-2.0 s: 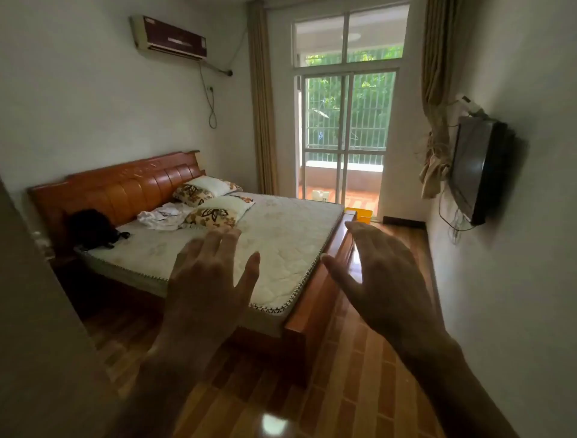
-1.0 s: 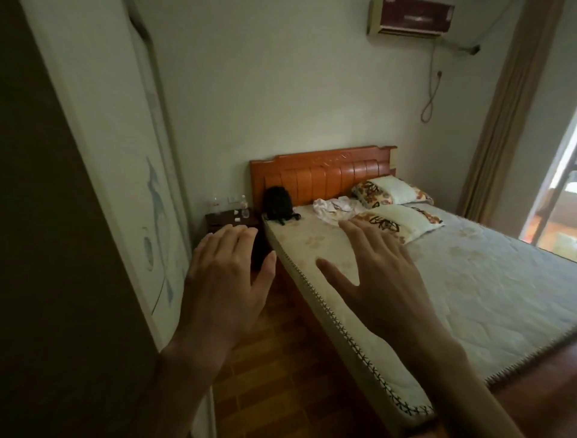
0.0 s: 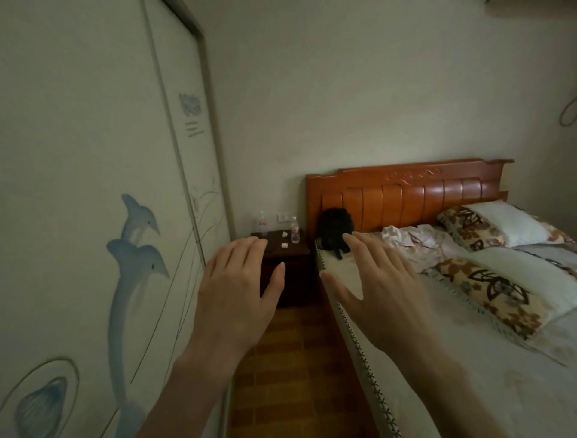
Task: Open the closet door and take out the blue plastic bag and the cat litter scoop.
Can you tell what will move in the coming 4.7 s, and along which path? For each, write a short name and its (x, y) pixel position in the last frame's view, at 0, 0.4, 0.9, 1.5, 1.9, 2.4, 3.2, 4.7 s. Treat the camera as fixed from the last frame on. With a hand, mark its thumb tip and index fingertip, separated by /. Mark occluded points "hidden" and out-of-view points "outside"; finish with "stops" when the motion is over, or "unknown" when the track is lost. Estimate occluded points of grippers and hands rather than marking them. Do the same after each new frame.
white sliding closet door with Sea Fever print: (202, 185) (202, 185) (202, 185) (202, 185) (202, 185) (202, 185) (190, 173) (192, 171)
left hand: (280, 264)/(263, 243) (299, 210)/(287, 202) (289, 187)/(277, 183) (275, 168)/(267, 166) (270, 161)/(262, 159) (249, 155)/(240, 154) (212, 149)/(208, 145) (201, 153)/(199, 142)
right hand: (324, 272)/(344, 235) (335, 214)/(343, 197) (312, 185)/(317, 175) (291, 168)/(295, 161) (282, 159)/(283, 154) (261, 153)/(259, 150) (220, 153)/(219, 144) (210, 152)/(206, 144)

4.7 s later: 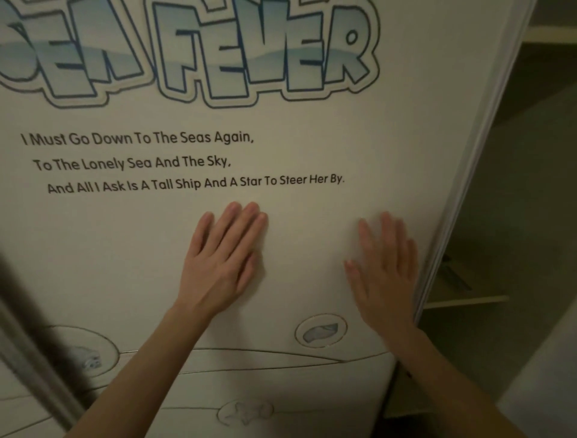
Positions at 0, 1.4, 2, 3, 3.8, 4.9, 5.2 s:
white sliding closet door with Sea Fever print: (225, 271) (165, 278) (144, 278) (55, 311) stops
blue plastic bag: hidden (410, 263) (410, 263) (410, 263) (410, 263) (414, 311) (427, 390)
light blue slotted litter scoop: hidden (460, 258) (460, 258) (460, 258) (448, 270) (523, 310) (543, 375)
left hand: (248, 246)/(252, 211) (271, 273)/(265, 235) (247, 283)/(234, 241) (410, 311)/(404, 278) (398, 300)/(392, 286) (424, 348)/(418, 366) (432, 432)/outside
right hand: (350, 257)/(367, 222) (286, 278)/(301, 234) (245, 286)/(254, 244) (472, 312)/(499, 289) (466, 288)/(477, 283) (520, 338)/(515, 369) (544, 424)/(547, 423)

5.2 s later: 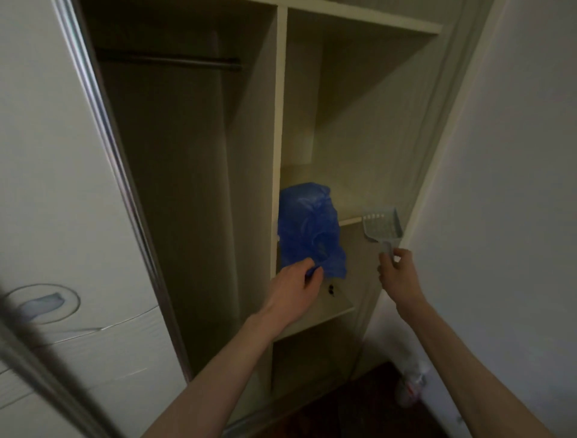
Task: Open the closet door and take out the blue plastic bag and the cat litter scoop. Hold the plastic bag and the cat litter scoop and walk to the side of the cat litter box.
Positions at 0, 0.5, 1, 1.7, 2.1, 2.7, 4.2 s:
blue plastic bag: (310, 229) (325, 268) (237, 417) outside hidden hidden hidden
light blue slotted litter scoop: (383, 228) (379, 224) (258, 239) outside outside hidden hidden
left hand: (321, 269)/(319, 281) (288, 293)/(283, 318) (205, 317)/(197, 346) outside unknown
right hand: (383, 254)/(386, 255) (383, 246)/(381, 262) (274, 264)/(268, 272) outside outside unknown

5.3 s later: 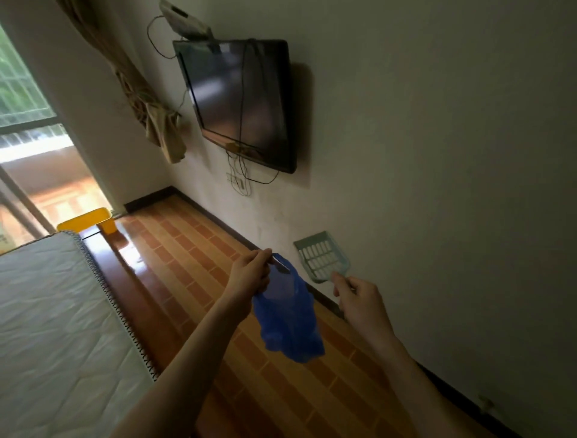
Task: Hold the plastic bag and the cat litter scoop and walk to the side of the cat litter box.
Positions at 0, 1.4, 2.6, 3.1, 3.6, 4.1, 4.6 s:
blue plastic bag: (288, 313) (162, 183) (111, 151) (98, 154) (83, 149) (67, 158) (63, 186)
light blue slotted litter scoop: (323, 259) (187, 153) (121, 130) (105, 131) (82, 132) (62, 144) (61, 180)
left hand: (269, 250)/(274, 265) (147, 160)/(153, 166) (96, 142)/(102, 142) (85, 148)/(88, 146) (71, 146)/(74, 146) (60, 155)/(64, 159) (65, 184)/(67, 183)
right hand: (334, 274)/(334, 299) (193, 160)/(194, 166) (127, 134)/(128, 139) (110, 134)/(112, 139) (87, 134)/(90, 138) (68, 146)/(70, 149) (65, 179)/(70, 184)

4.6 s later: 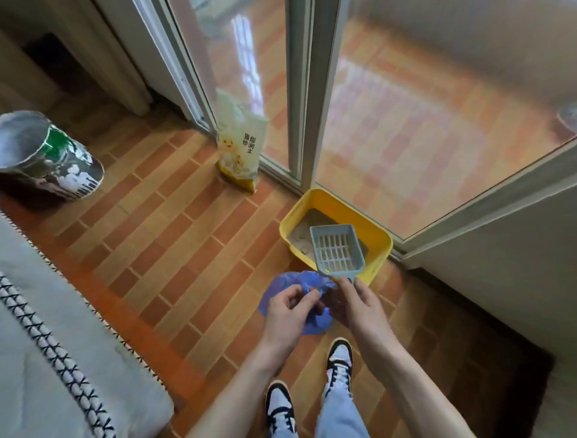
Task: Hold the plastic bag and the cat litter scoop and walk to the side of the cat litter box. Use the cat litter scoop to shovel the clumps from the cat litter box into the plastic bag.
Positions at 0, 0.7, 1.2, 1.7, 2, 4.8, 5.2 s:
blue plastic bag: (298, 301) (301, 280) (302, 296) (302, 282) (300, 277) (302, 293) (300, 292)
light blue slotted litter scoop: (337, 253) (355, 247) (353, 274) (339, 228) (312, 235) hidden hidden
left hand: (315, 295)/(319, 307) (244, 277)/(250, 283) (249, 269)/(256, 271) (272, 254)/(277, 254) (282, 247)/(286, 255) (282, 239)/(288, 237) (288, 243)/(295, 240)
right hand: (339, 278)/(332, 291) (357, 262)/(353, 274) (354, 286)/(353, 297) (342, 241)/(350, 250) (317, 237)/(324, 242) unknown

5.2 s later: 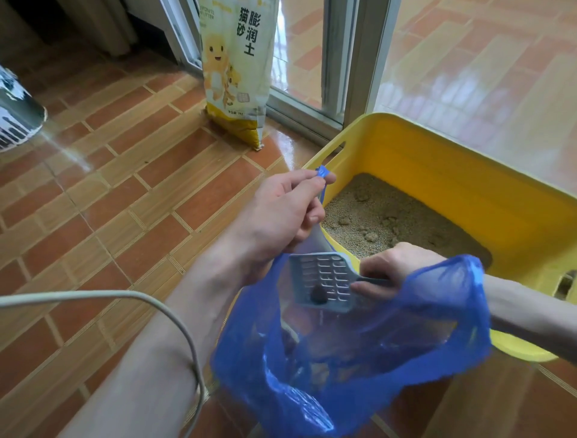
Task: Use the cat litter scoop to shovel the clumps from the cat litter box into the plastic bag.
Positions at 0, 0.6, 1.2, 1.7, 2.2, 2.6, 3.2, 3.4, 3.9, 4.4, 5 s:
blue plastic bag: (347, 348) (339, 355) (348, 352) (355, 336) (351, 330) (348, 327) (346, 326) (345, 328) (345, 329) (359, 349) (353, 362)
light blue slotted litter scoop: hidden (315, 289) (386, 261) (372, 205) (358, 217) (341, 219) (363, 217) (366, 217) (371, 210) (346, 269) (319, 288)
small gray litter clump: (344, 220) (344, 220) (344, 220) (344, 220) (347, 218) (349, 216) (352, 214) (360, 218) (366, 215) (348, 273) (324, 298)
left hand: (315, 182)/(334, 181) (319, 189)/(338, 186) (316, 193)/(335, 191) (308, 186)/(320, 194) (293, 186)/(305, 196) (288, 186)/(300, 198) (295, 183)/(303, 197) (297, 182)/(305, 198) (296, 180)/(305, 196) (297, 181)/(311, 195) (307, 186)/(321, 202)

